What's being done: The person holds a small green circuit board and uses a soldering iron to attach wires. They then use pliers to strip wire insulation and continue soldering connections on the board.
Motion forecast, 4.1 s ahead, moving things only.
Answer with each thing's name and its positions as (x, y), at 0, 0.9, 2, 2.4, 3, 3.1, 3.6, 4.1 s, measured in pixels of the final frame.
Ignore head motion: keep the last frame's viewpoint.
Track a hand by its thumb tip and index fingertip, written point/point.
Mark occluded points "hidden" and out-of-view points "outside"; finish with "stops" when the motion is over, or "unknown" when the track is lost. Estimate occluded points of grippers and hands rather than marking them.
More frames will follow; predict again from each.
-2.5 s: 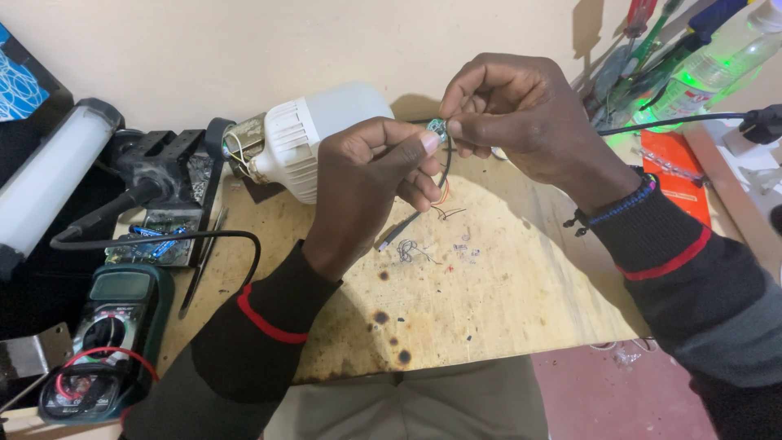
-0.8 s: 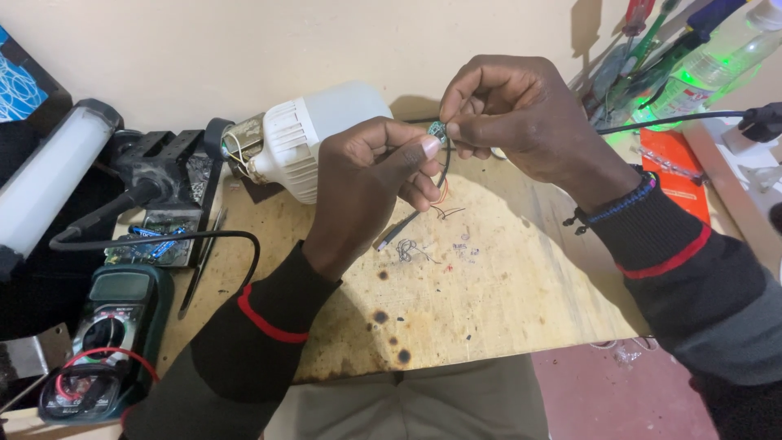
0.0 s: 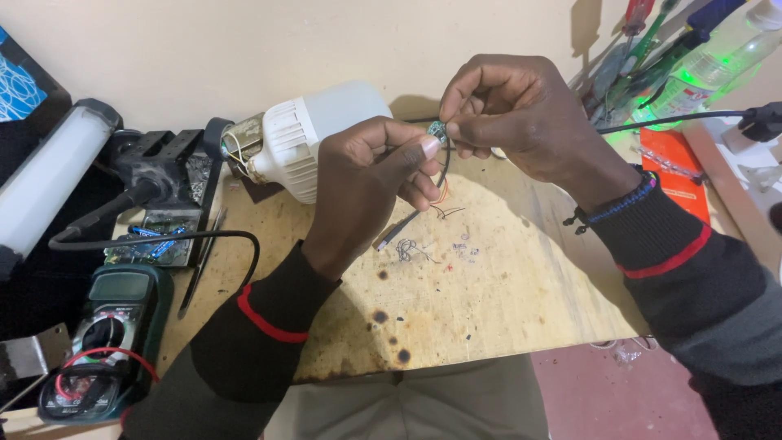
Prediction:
left hand: (432, 138)/(439, 148) (431, 140)/(439, 147) (425, 140)/(436, 137) (425, 141)/(437, 136) (425, 135)/(439, 136) (426, 135)/(438, 136) (429, 133)/(440, 140) (431, 136)/(432, 132)
right hand: (444, 130)/(448, 120) (445, 131)/(449, 120) (448, 125)/(449, 117) (448, 126)/(449, 117) (444, 118)/(449, 115) (446, 117)/(448, 114) (454, 103)/(456, 98) (451, 107)/(454, 102)

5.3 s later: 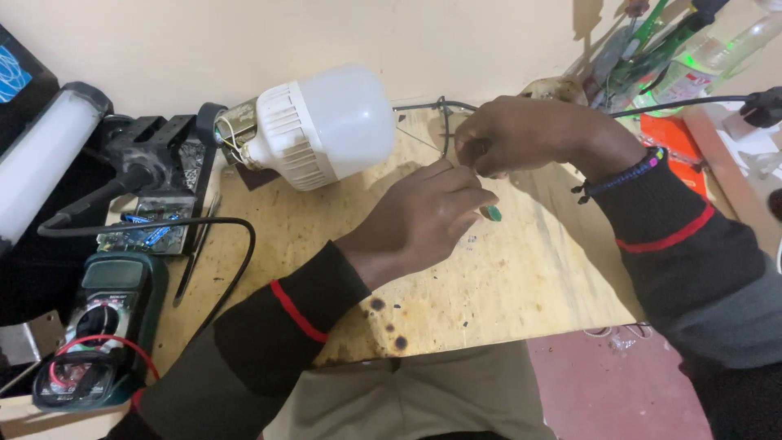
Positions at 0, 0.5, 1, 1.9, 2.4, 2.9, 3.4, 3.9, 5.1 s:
small round green circuit board: (491, 213) (500, 217) (458, 127) (463, 130) (464, 133) (465, 136) (465, 133) (453, 120) (452, 129)
left hand: (477, 216)/(490, 201) (486, 213)/(481, 217) (448, 135)/(462, 149) (449, 142)/(460, 146) (451, 145)/(461, 151) (451, 147)/(461, 159) (452, 147)/(460, 156) (439, 129)/(449, 110) (436, 131)/(445, 109)
right hand: (480, 165)/(459, 157) (473, 173)/(451, 165) (463, 132)/(446, 131) (478, 125)/(462, 111) (478, 127)/(463, 116) (480, 129)/(462, 120) (477, 130)/(463, 118) (468, 124)/(458, 112) (470, 136)/(459, 115)

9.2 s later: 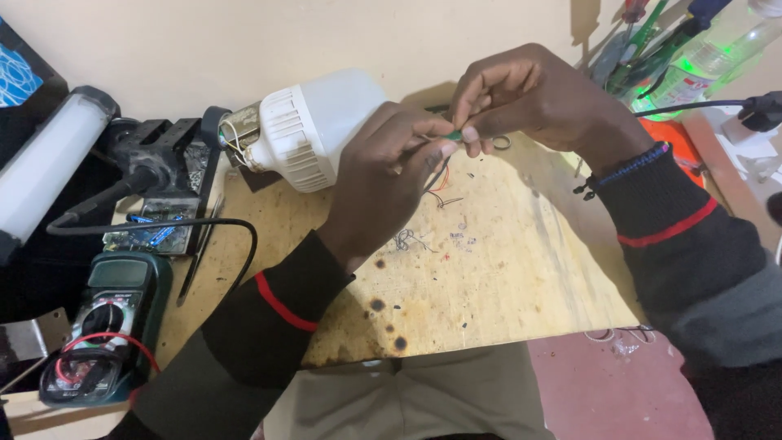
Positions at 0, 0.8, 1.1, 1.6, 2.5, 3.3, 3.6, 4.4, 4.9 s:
small round green circuit board: (455, 136) (439, 192) (441, 208) (441, 208) (441, 208) (440, 211) (441, 190) (442, 157) (445, 160)
left hand: (446, 141)/(450, 133) (430, 177)/(434, 177) (434, 186)/(438, 184) (427, 185)/(434, 204) (409, 182)/(401, 207) (431, 215)/(440, 205) (444, 199)/(437, 199) (441, 166)/(453, 143) (426, 164)/(464, 143)
right hand: (462, 136)/(455, 130) (452, 162)/(425, 159) (440, 154)/(418, 147) (452, 138)/(440, 146) (473, 161)/(469, 171) (474, 176)/(446, 168) (456, 155)/(450, 155) (457, 154)/(440, 140) (464, 159)/(434, 121)

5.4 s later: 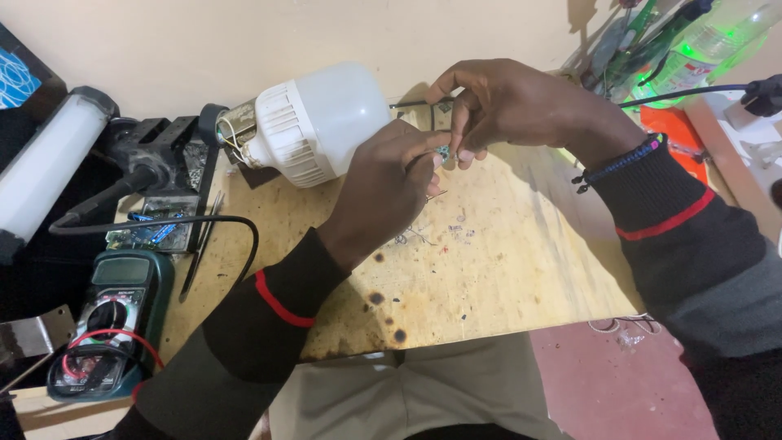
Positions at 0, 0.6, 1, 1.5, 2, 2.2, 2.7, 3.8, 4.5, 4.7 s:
small round green circuit board: (442, 152) (445, 193) (447, 219) stops
short black cable with thin wires: (433, 122) (433, 122) (433, 122) (433, 122) (433, 122) (433, 122) (426, 172) (424, 148) (439, 137) (438, 143)
left hand: (421, 155)/(459, 136) (445, 210)/(458, 210) (429, 188)/(440, 203) (405, 185)/(415, 179) (393, 174)/(427, 173) (391, 175)/(431, 170) (443, 185)/(435, 158) (440, 149)/(436, 128) (430, 145)/(436, 156) (422, 146)/(425, 173)
right hand: (461, 149)/(432, 109) (453, 162)/(422, 123) (451, 163)/(419, 130) (463, 161)/(422, 124) (469, 153)/(459, 164) (451, 162)/(439, 168) (442, 171)/(428, 172) (445, 148)/(438, 141) (453, 137)/(447, 134) (454, 149)/(443, 139)

